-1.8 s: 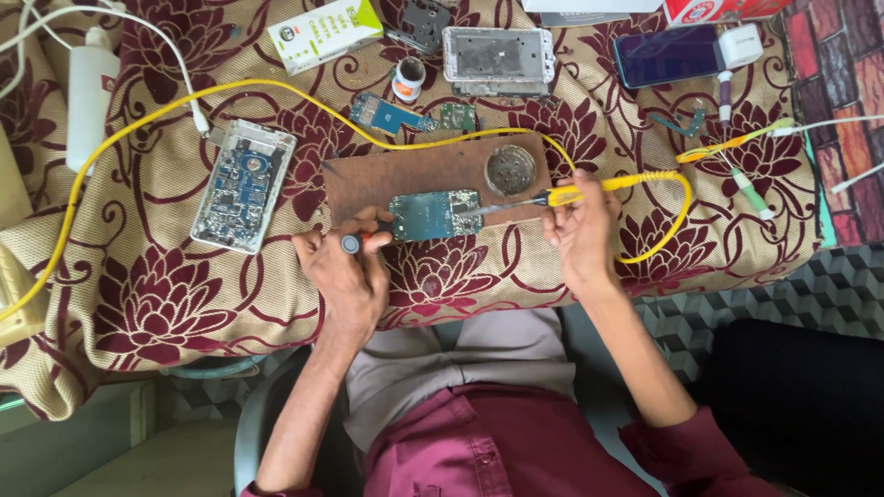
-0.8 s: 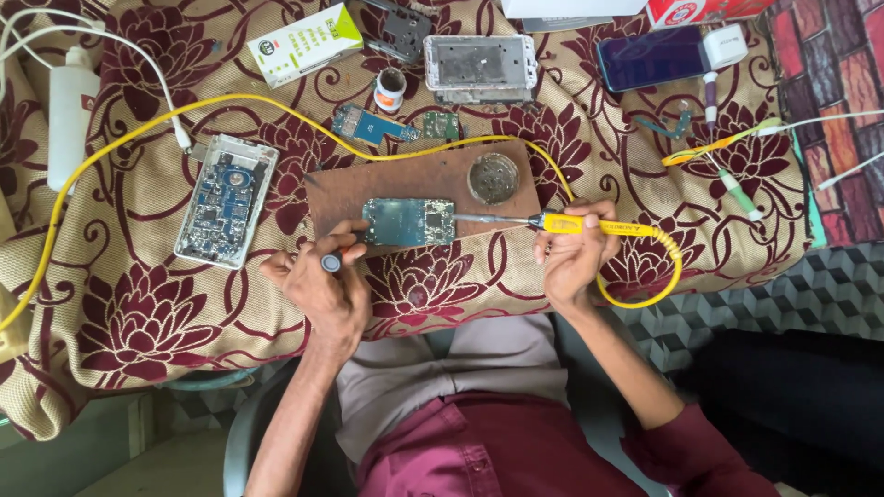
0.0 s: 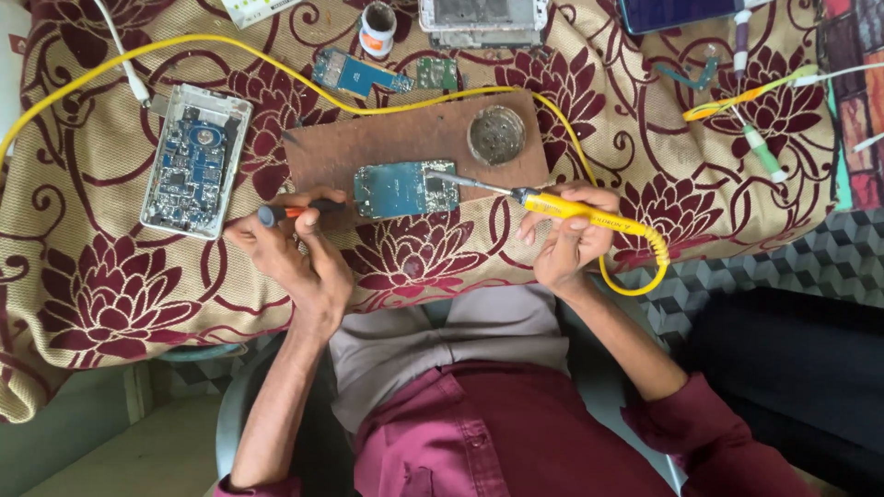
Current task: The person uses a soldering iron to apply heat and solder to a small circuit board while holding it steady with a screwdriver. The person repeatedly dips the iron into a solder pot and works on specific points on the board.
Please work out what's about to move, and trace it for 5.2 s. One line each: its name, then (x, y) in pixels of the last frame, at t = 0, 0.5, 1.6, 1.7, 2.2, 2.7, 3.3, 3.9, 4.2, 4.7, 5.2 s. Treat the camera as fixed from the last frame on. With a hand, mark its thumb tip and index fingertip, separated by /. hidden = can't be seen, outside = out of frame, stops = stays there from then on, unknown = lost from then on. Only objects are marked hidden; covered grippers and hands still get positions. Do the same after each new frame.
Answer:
left hand: (303, 211)/(308, 201) (305, 210)/(292, 192) (307, 215)/(316, 212) (303, 217)/(306, 206) (306, 211)/(315, 215) (304, 211)/(304, 207) (301, 212)/(303, 206) (304, 210)/(302, 202) (304, 206)/(306, 200) (304, 213)/(308, 217) (308, 211)/(307, 212)
right hand: (579, 221)/(566, 196) (586, 209)/(572, 191) (598, 199)/(580, 186) (603, 195)/(582, 183) (581, 205)/(569, 191) (571, 209)/(563, 199) (592, 196)/(578, 190) (588, 195)/(576, 192) (587, 193)/(576, 192) (584, 193)/(574, 196) (588, 198)/(580, 201)

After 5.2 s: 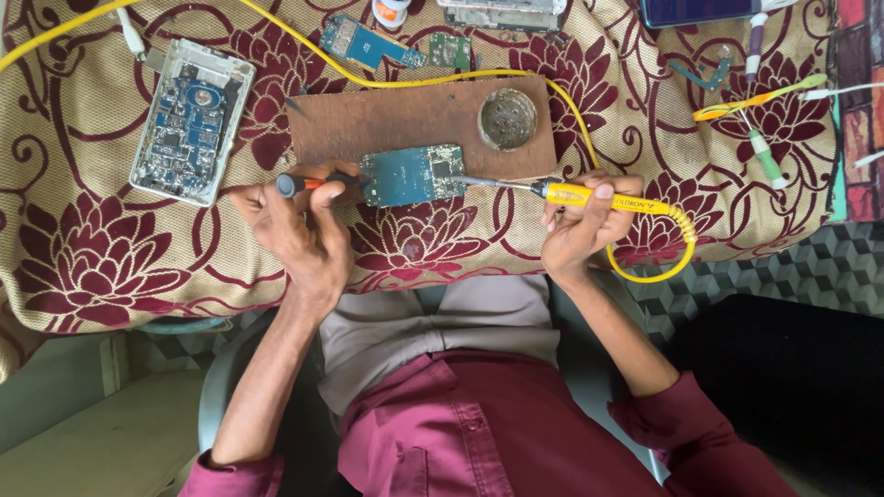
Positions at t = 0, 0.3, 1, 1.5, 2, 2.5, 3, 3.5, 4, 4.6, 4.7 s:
yellow soldering iron: (566, 193) (566, 194) (564, 193) (567, 192) (558, 179) (541, 140) (545, 134) (558, 132) (554, 135) (551, 135) (554, 127)
orange and black screwdriver: (309, 184) (312, 185) (307, 181) (310, 184) (300, 173) (302, 176) (302, 174) (299, 177) (276, 165) (279, 161) (280, 160)
left hand: (313, 183)/(313, 183) (313, 185)/(311, 187) (310, 185)/(307, 177) (313, 185)/(307, 170) (309, 177)/(310, 172) (312, 172)/(309, 177) (311, 173)/(314, 175) (303, 177)/(305, 172) (290, 161)/(295, 166) (293, 163)/(307, 165) (291, 162)/(305, 169)
right hand: (605, 187)/(595, 190) (607, 189)/(593, 192) (605, 185)/(591, 188) (609, 183)/(598, 189) (594, 164)/(596, 173) (556, 116)/(577, 140) (557, 110)/(578, 132) (574, 110)/(584, 133) (565, 114)/(576, 139) (552, 125)/(560, 144) (560, 110)/(563, 132)

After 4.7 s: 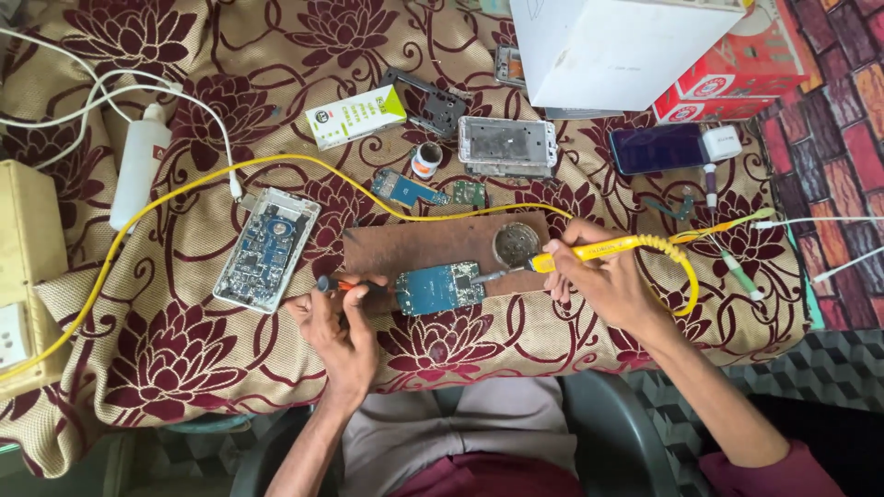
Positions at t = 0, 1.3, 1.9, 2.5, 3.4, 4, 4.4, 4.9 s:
yellow soldering iron: (550, 260) (555, 280) (558, 296) (596, 273) (588, 268) (557, 299) (555, 287) (553, 267)
right hand: (552, 248)/(557, 263) (563, 270)/(576, 289) (578, 290)/(569, 303) (614, 266)/(605, 282) (618, 271)/(595, 275) (583, 291)/(566, 299) (573, 273)/(573, 295) (565, 251)/(568, 278)

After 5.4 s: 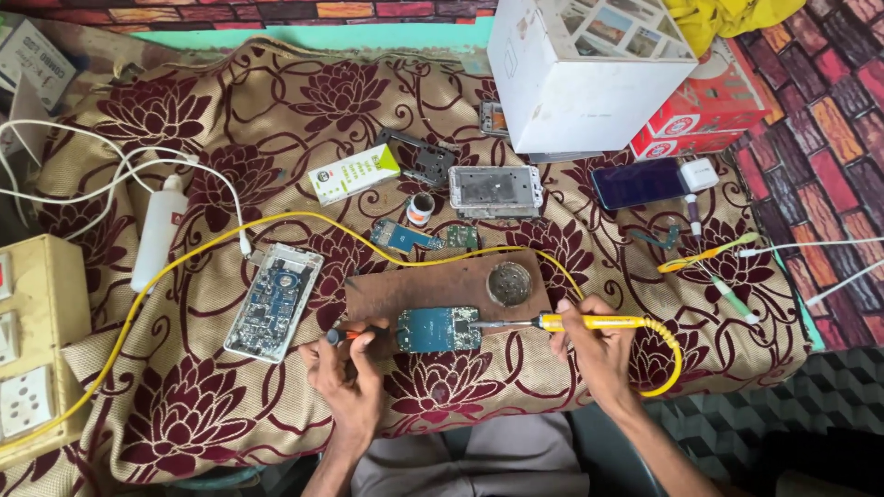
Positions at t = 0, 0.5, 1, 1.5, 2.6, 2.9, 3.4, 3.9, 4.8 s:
yellow soldering iron: (555, 322) (535, 324) (552, 313) (558, 315) (551, 312) (554, 305) (558, 308) (570, 328) (550, 364)
right hand: (563, 307)/(562, 325) (533, 308)/(544, 330) (563, 299)/(554, 315) (567, 296)/(566, 326) (559, 304)/(559, 314) (560, 296)/(563, 314) (563, 291)/(571, 322) (591, 316)/(579, 338) (569, 355)/(557, 356)

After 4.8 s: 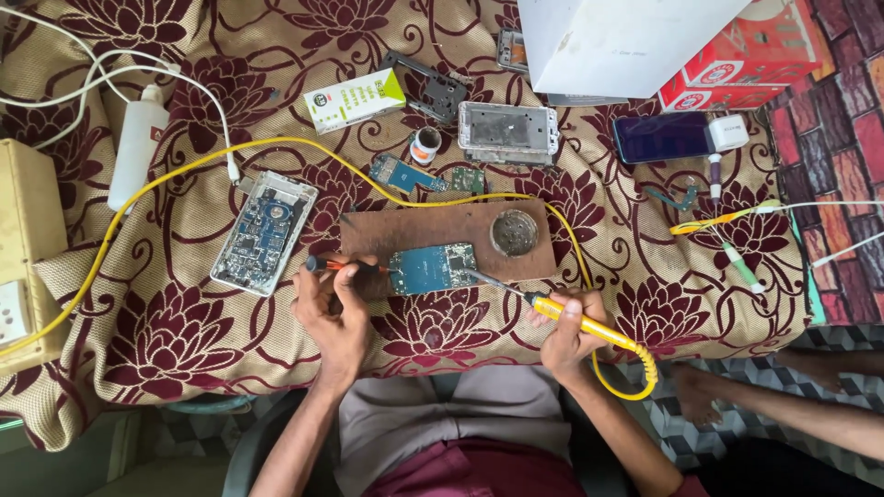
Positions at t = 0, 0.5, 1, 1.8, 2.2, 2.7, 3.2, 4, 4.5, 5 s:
yellow soldering iron: (548, 308) (534, 282) (533, 296) (546, 266) (559, 269) (569, 299) (563, 297) (566, 296) (556, 306) (565, 287)
left hand: (346, 266)/(346, 259) (343, 267)/(347, 258) (340, 264)/(345, 257) (348, 263)/(351, 259) (351, 270)/(351, 263) (348, 265)/(349, 261) (350, 269)/(355, 270) (355, 271)/(360, 261) (355, 274)/(357, 276) (362, 269)/(354, 264)
right hand: (570, 300)/(556, 301) (538, 269)/(544, 288) (541, 280)/(553, 309) (553, 261)/(574, 280) (586, 264)/(563, 257) (597, 296)/(572, 291) (585, 293)/(564, 290) (586, 313)/(569, 285) (565, 318)/(560, 299) (583, 284)/(573, 283)

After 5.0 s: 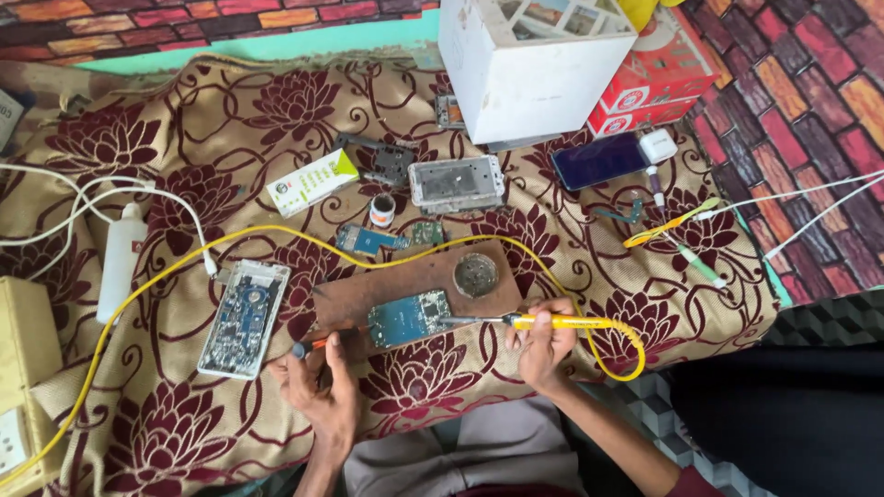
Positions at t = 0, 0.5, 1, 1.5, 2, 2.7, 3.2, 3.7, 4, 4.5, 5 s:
yellow soldering iron: (528, 322) (518, 319) (510, 300) (501, 301) (495, 289) (500, 291) (501, 290) (490, 278) (493, 288) stops
orange and black screwdriver: (318, 344) (315, 344) (318, 347) (329, 352) (329, 350) (301, 337) (316, 341) (320, 345) (320, 342) (306, 339) (300, 329)
left hand: (334, 340)/(327, 337) (334, 341)/(329, 336) (337, 342)/(331, 335) (344, 345)/(336, 343) (340, 343)/(336, 357) (307, 339)/(310, 328) (323, 339)/(328, 331) (327, 345)/(329, 340) (327, 342)/(327, 337) (314, 339)/(319, 331) (305, 334)/(312, 323)
right hand: (542, 316)/(535, 317) (532, 310)/(527, 314) (516, 287)/(523, 303) (502, 286)/(510, 297) (493, 280)/(499, 291) (501, 279)/(508, 293) (503, 277)/(508, 291) (489, 267)/(496, 281) (493, 281)/(497, 287) stops

